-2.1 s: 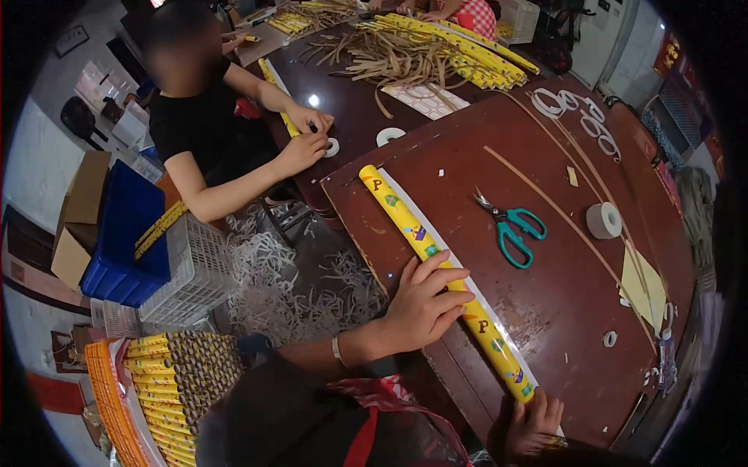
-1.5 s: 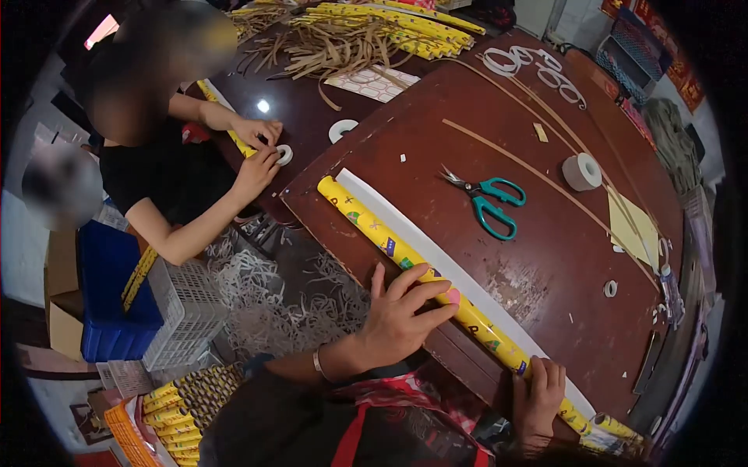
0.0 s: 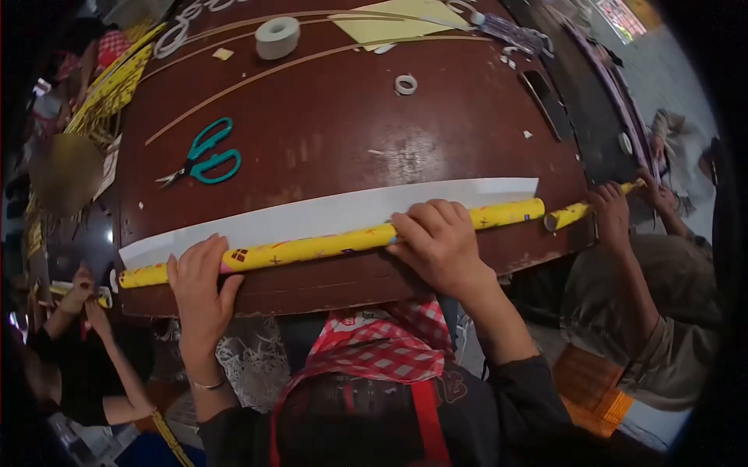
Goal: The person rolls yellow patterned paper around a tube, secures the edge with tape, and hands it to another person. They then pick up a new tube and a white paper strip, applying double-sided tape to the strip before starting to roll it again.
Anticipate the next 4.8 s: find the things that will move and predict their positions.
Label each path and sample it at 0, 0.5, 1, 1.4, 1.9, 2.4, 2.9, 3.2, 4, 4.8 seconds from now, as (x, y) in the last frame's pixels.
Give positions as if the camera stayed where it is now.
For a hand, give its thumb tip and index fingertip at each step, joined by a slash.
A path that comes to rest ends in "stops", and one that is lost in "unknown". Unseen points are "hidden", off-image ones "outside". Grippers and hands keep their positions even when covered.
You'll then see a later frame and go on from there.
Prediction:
yellow patterned paper roll: (318, 245) (290, 239) (292, 240) (294, 241) (293, 245) (301, 243) (294, 239) (288, 232) (293, 244) (296, 253)
white double-sided tape roll: (277, 33) (277, 33) (277, 33) (277, 33) (277, 33) (277, 33) (277, 33) (277, 33) (278, 31) (262, 10)
left hand: (237, 273)/(227, 241) (244, 272)/(228, 250) (245, 276)/(228, 255) (226, 268)/(211, 244) (223, 266)/(208, 244) (219, 262)/(206, 238) (220, 262)/(194, 229) (224, 259)/(202, 234) (262, 63)/(261, 57) (269, 17)/(252, 17)
right hand: (396, 247)/(398, 220) (401, 244)/(396, 220) (414, 234)/(411, 219) (410, 236)/(410, 223) (407, 240)/(408, 227) (403, 228)/(415, 227) (403, 224)/(412, 224) (408, 218)/(412, 217) (406, 220)/(413, 222) (399, 228)/(411, 227)

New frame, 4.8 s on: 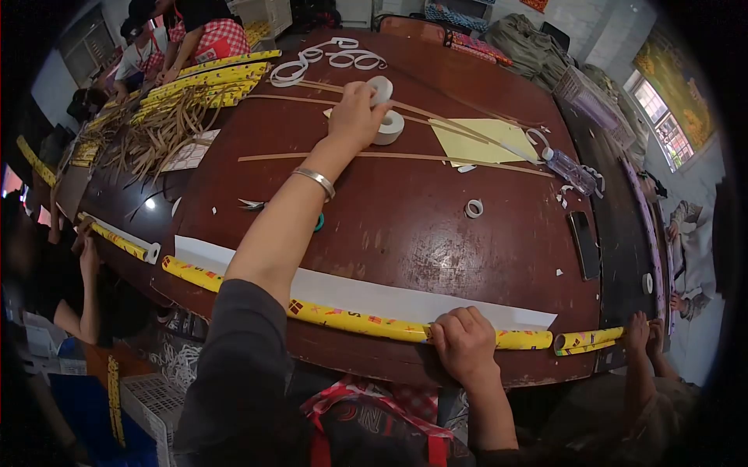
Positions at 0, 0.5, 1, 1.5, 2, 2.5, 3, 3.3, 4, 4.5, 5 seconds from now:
white double-sided tape roll: (378, 91) (416, 209) (422, 211) (442, 221) (451, 255) (455, 258) (447, 257) (438, 261) (429, 256) stops
left hand: (386, 106)/(372, 98) (393, 194)/(420, 204) (393, 194)/(411, 201) (413, 208)/(427, 204) (431, 236)/(445, 241) (432, 247)/(444, 250) (424, 253)/(435, 249) (427, 258)/(434, 254) (419, 246)/(428, 244) (419, 246)/(431, 245) (423, 253)/(432, 249)
right hand: (433, 326)/(442, 328) (433, 326)/(443, 329) (433, 334)/(439, 331) (441, 297)/(451, 273) (454, 274)/(456, 246) (452, 270)/(458, 256) (452, 266)/(461, 250) (443, 270)/(453, 258) (446, 272)/(452, 256) (446, 274)/(455, 259) (443, 278)/(448, 262)

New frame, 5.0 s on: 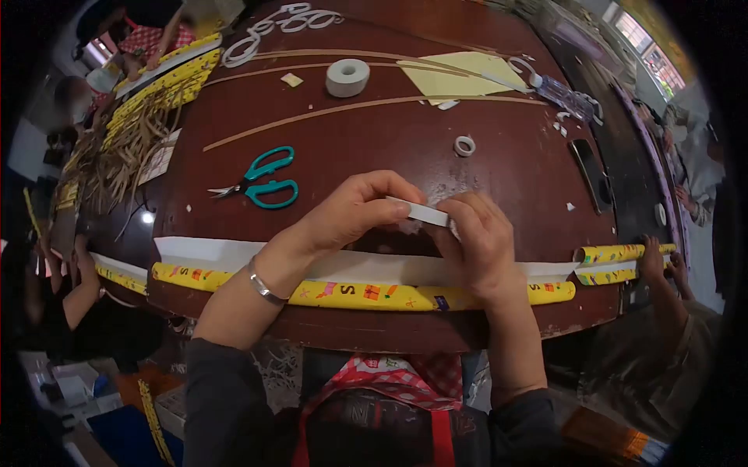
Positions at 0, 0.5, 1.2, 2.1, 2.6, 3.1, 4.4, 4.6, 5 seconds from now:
white double-sided tape roll: (420, 214) (420, 203) (428, 193) (426, 191) (425, 191) (425, 191) (424, 185) (417, 189) (407, 185)
left hand: (408, 204)/(419, 198) (416, 205)/(424, 188) (419, 204)/(421, 185) (420, 210)/(417, 190) (420, 210)/(417, 189) (421, 213)/(419, 186) (419, 210)/(421, 188) (411, 209)/(414, 178) (408, 222)/(414, 192)
right hand: (439, 230)/(440, 210) (438, 233)/(428, 203) (433, 219)/(435, 191) (430, 220)/(432, 196) (429, 222)/(431, 197) (430, 223)/(432, 196) (414, 227)/(423, 199) (422, 224)/(432, 199) (431, 218)/(442, 198)

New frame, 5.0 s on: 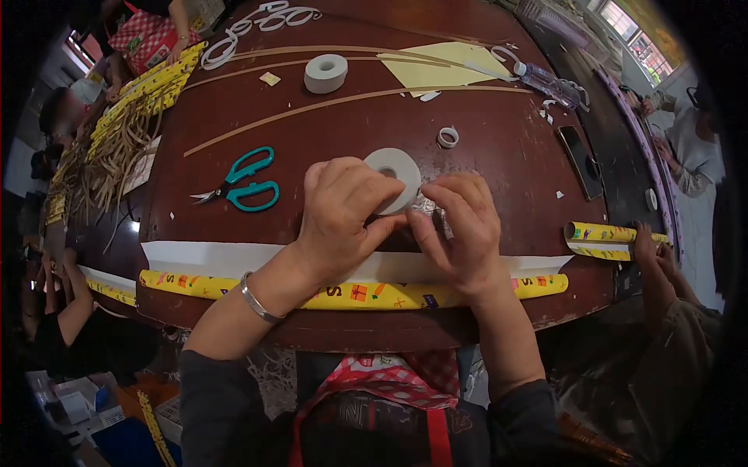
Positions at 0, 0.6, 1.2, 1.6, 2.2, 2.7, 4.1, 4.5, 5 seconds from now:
white double-sided tape roll: (389, 181) (392, 190) (397, 198) (397, 193) (398, 209) (396, 209) (402, 258) (400, 251) (420, 247)
left hand: (392, 219)/(396, 188) (394, 222)/(400, 196) (390, 224)/(398, 181) (390, 242)/(405, 188) (387, 241)/(404, 190) (386, 236)/(408, 202) (401, 278)/(416, 254) (398, 278)/(409, 247) (397, 276)/(407, 251)
right hand: (416, 214)/(426, 192) (421, 211)/(425, 206) (419, 208)/(429, 211) (419, 210)/(428, 212) (425, 219)/(435, 219) (434, 225)/(440, 225) (450, 233)/(454, 234) (473, 245)/(479, 246) (518, 250)/(522, 253)

